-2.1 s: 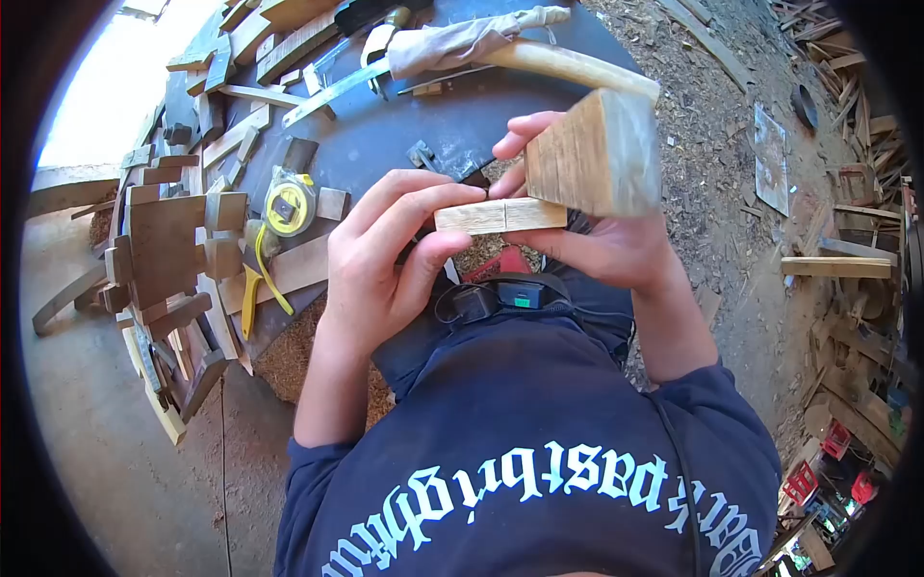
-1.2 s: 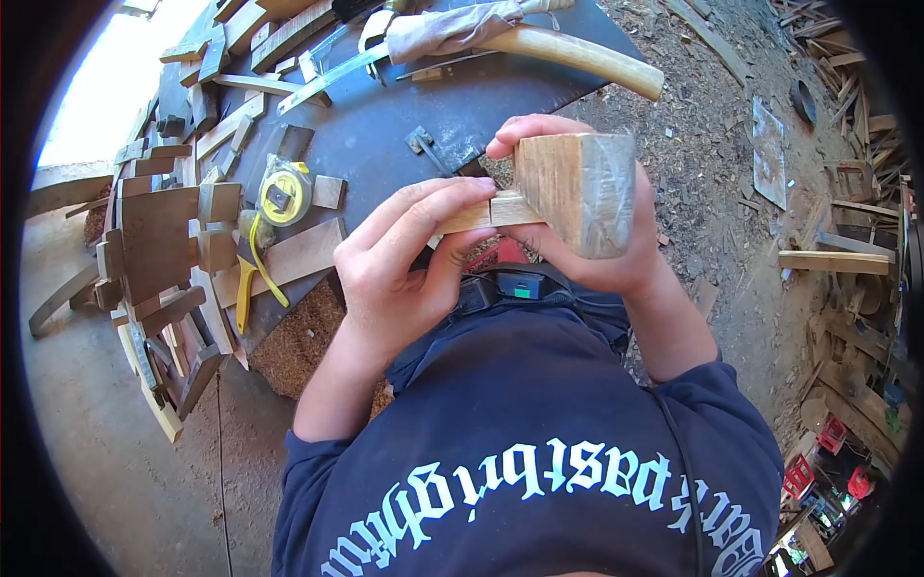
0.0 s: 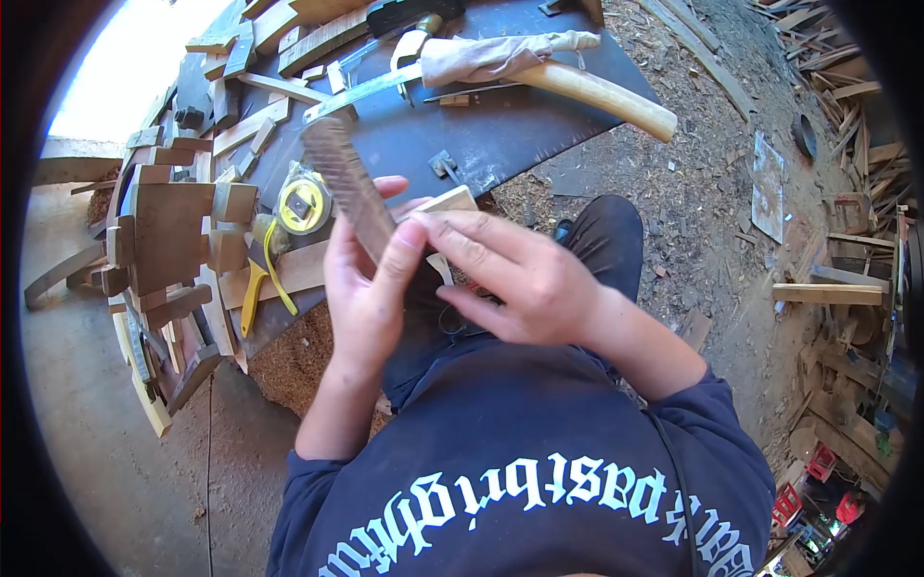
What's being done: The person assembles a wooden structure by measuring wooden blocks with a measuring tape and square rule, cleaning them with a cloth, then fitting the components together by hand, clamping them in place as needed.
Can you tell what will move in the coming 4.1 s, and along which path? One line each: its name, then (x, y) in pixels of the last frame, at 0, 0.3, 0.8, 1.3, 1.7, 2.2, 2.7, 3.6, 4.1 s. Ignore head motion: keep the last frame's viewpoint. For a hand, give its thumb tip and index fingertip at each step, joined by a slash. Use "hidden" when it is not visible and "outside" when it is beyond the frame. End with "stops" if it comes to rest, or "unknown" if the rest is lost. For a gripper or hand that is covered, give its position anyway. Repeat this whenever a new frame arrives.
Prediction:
L-shaped wooden piece: (375, 216) (339, 208) (357, 199) (384, 182) (391, 178) (400, 169) (412, 165) (415, 169) (417, 173)
dark metal C-clamp: (450, 172) (450, 172) (454, 185) (482, 188) (483, 187) (485, 193) (495, 176) (480, 171) (495, 166)
left hand: (414, 220)/(391, 175) (345, 212)/(360, 189) (375, 218)/(367, 183) (419, 207)/(391, 180) (423, 204)/(351, 160) (433, 209)/(397, 180) (437, 198)/(410, 206) (444, 202)/(364, 129) (446, 207)/(363, 130)
right hand: (455, 289)/(418, 221) (516, 101)/(492, 69) (466, 209)/(479, 195) (498, 209)/(510, 210) (496, 212)/(507, 208) (489, 213)/(505, 211) (505, 196)/(519, 194) (475, 180)/(481, 146) (472, 177)/(492, 139)

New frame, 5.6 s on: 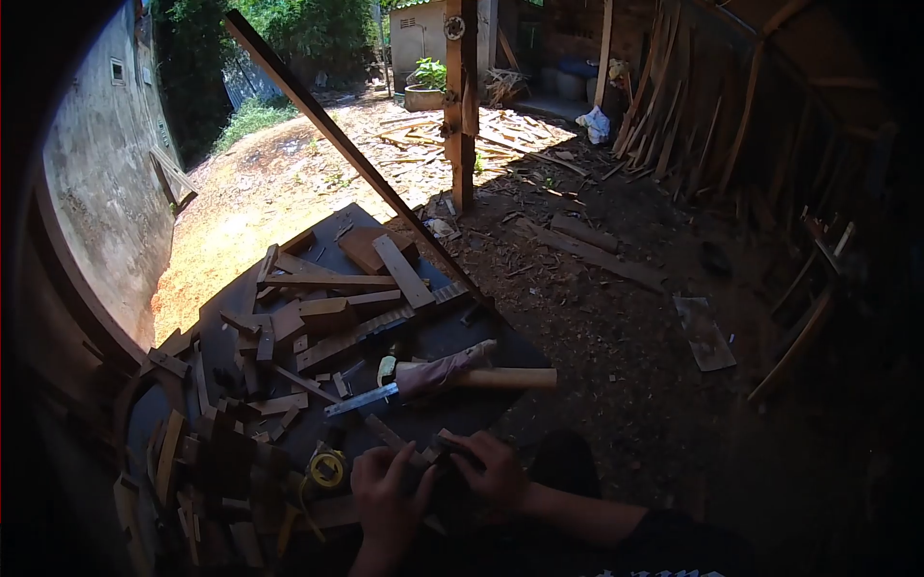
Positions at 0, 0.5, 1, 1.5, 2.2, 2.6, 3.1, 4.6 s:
L-shaped wooden piece: (393, 437) (421, 457) (431, 456) (431, 445) (441, 433) (412, 438) stops
dark metal C-clamp: (448, 449) (462, 448) (449, 452) (452, 455) (442, 467) (504, 473) (431, 488) (425, 506)
left hand: (428, 479)/(409, 446) (401, 429)/(415, 418) (431, 462)/(433, 435) (425, 454)/(434, 433) (432, 448)/(431, 429) (529, 512)/(466, 428) (424, 464)/(420, 425) (431, 498)/(444, 487)
right hand: (455, 459)/(454, 440) (464, 464)/(460, 451) (458, 472)/(457, 457) (455, 471)/(445, 447) (452, 485)/(439, 460) (497, 498)/(493, 462) (500, 477)/(490, 447) (496, 488)/(497, 474)

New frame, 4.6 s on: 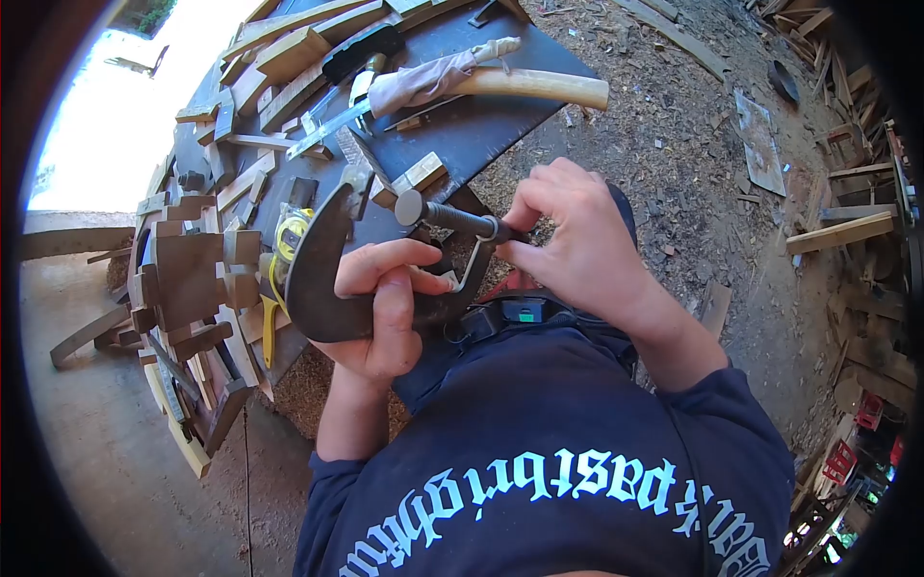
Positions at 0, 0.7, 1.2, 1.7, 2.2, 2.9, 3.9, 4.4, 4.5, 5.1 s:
L-shaped wooden piece: (378, 176) (378, 176) (378, 176) (378, 176) (473, 146) (487, 133) (403, 105) (398, 106) (397, 106) (391, 109)
dark metal C-clamp: (390, 281) (383, 278) (424, 240) (511, 199) (537, 159) (541, 131) (542, 152) (514, 157) stops
left hand: (387, 270)/(416, 246) (381, 264)/(407, 248) (453, 246)/(458, 238) (504, 243)/(476, 214) (479, 166)/(455, 150) (499, 147)/(487, 118) (518, 135)/(514, 118) stops
right hand: (507, 248)/(511, 224) (494, 257)/(504, 230) (497, 302)/(473, 224) (532, 207)/(527, 195) (561, 160)/(557, 150) (555, 147)/(553, 138) (581, 148)/(570, 145) (525, 171)/(508, 162) (525, 172)/(508, 165) (521, 167)/(502, 158)

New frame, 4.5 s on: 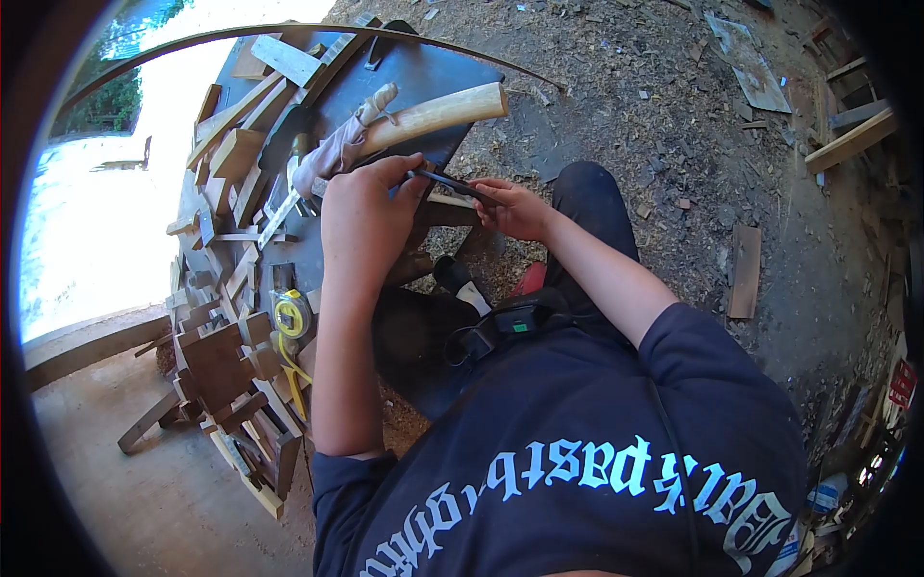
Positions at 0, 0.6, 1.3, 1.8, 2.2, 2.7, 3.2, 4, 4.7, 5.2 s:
L-shaped wooden piece: (321, 188) (320, 187) (320, 188) (321, 186) (321, 187) (320, 188) (321, 191) (368, 207) stops
left hand: (423, 178)/(415, 156) (424, 178)/(417, 157) (424, 179)/(418, 157) (424, 178)/(417, 157) (422, 177)/(416, 157) (424, 178)/(418, 157) (419, 180)/(414, 161) (493, 214)/(490, 194) (496, 215)/(503, 186) (488, 221)/(493, 198)
right hand: (483, 186)/(465, 183) (478, 182)/(459, 177) (473, 189)/(453, 185) (481, 187)/(461, 187) (470, 179)/(449, 177) (475, 183)/(484, 212) (476, 183)/(476, 203) (467, 207)/(461, 198) (487, 207)/(471, 193) (504, 193)/(485, 185)

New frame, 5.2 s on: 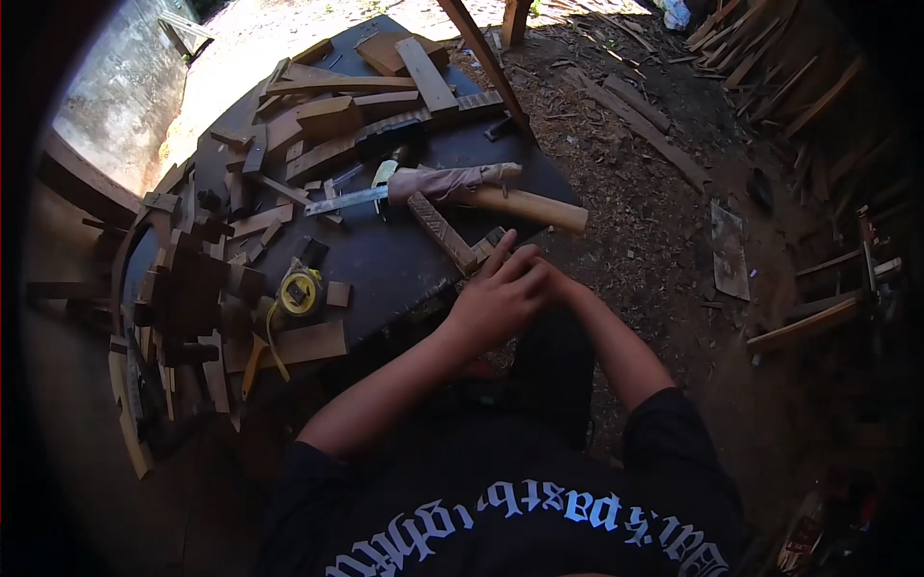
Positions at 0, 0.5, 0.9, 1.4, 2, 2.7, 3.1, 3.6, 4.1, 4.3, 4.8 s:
L-shaped wooden piece: (452, 242) (452, 242) (455, 242) (451, 235) (449, 235) (472, 253) stops
saw blade with cloth-wrapped handle: (419, 185) (419, 185) (419, 185) (419, 185) (421, 179) (487, 133) (541, 320) (539, 336) (527, 314) (519, 307) (530, 323)
left hand: (529, 302)/(542, 287) (475, 290)/(432, 240) (471, 275)/(437, 238) (465, 272)/(434, 235) (454, 275)/(423, 232) (471, 266)/(458, 249) (474, 265)/(458, 249) (469, 265)/(452, 250) (468, 262)/(453, 250) (470, 266)/(457, 251) (465, 265)/(451, 257)
right hand: (510, 288)/(499, 275) (536, 263)/(532, 245) (500, 244)/(502, 221) (498, 244)/(493, 226) (452, 187)/(442, 170) (520, 177)/(523, 165) (556, 358)/(563, 342) (549, 367)/(559, 367) (534, 337)/(543, 342) (529, 329)/(541, 336) (538, 350)/(546, 346)

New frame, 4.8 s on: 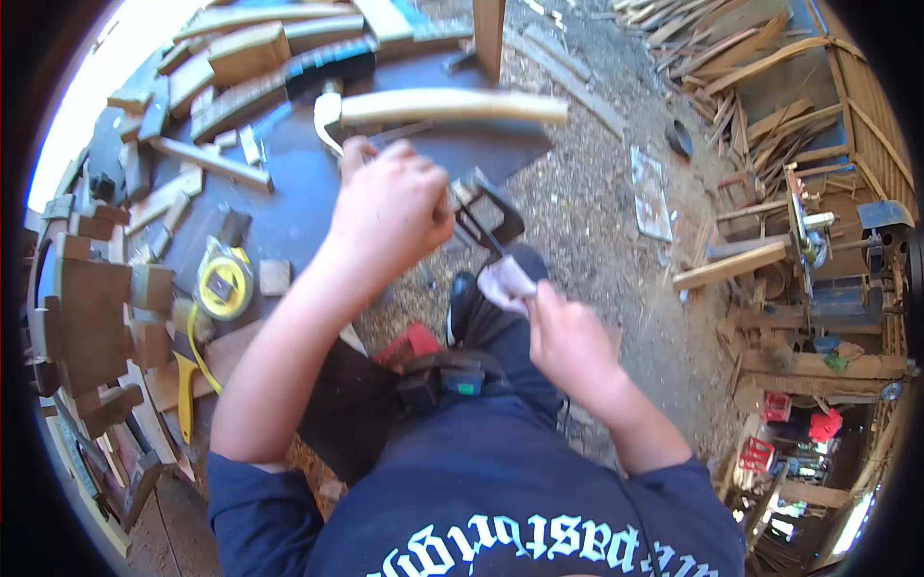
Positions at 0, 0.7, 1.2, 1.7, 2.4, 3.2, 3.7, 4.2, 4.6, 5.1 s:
saw blade with cloth-wrapped handle: (507, 280) (502, 283) (501, 274) (504, 275) (505, 288) (486, 251) (487, 253) (481, 242) (474, 235) (500, 273)
left hand: (439, 220)/(421, 210) (442, 217)/(423, 211) (443, 215)/(424, 206) (444, 220)/(422, 210) (443, 221)/(424, 201) (440, 214)/(416, 211) (449, 231)/(424, 233) stops
right hand: (530, 311)/(536, 305) (524, 310)/(531, 303) (526, 307)/(532, 295) (544, 328)/(529, 272) (544, 337)/(532, 287) (533, 305)/(509, 251) (525, 298)/(509, 246) (526, 290)/(506, 240) (531, 291)/(504, 245) (535, 317)/(518, 269)

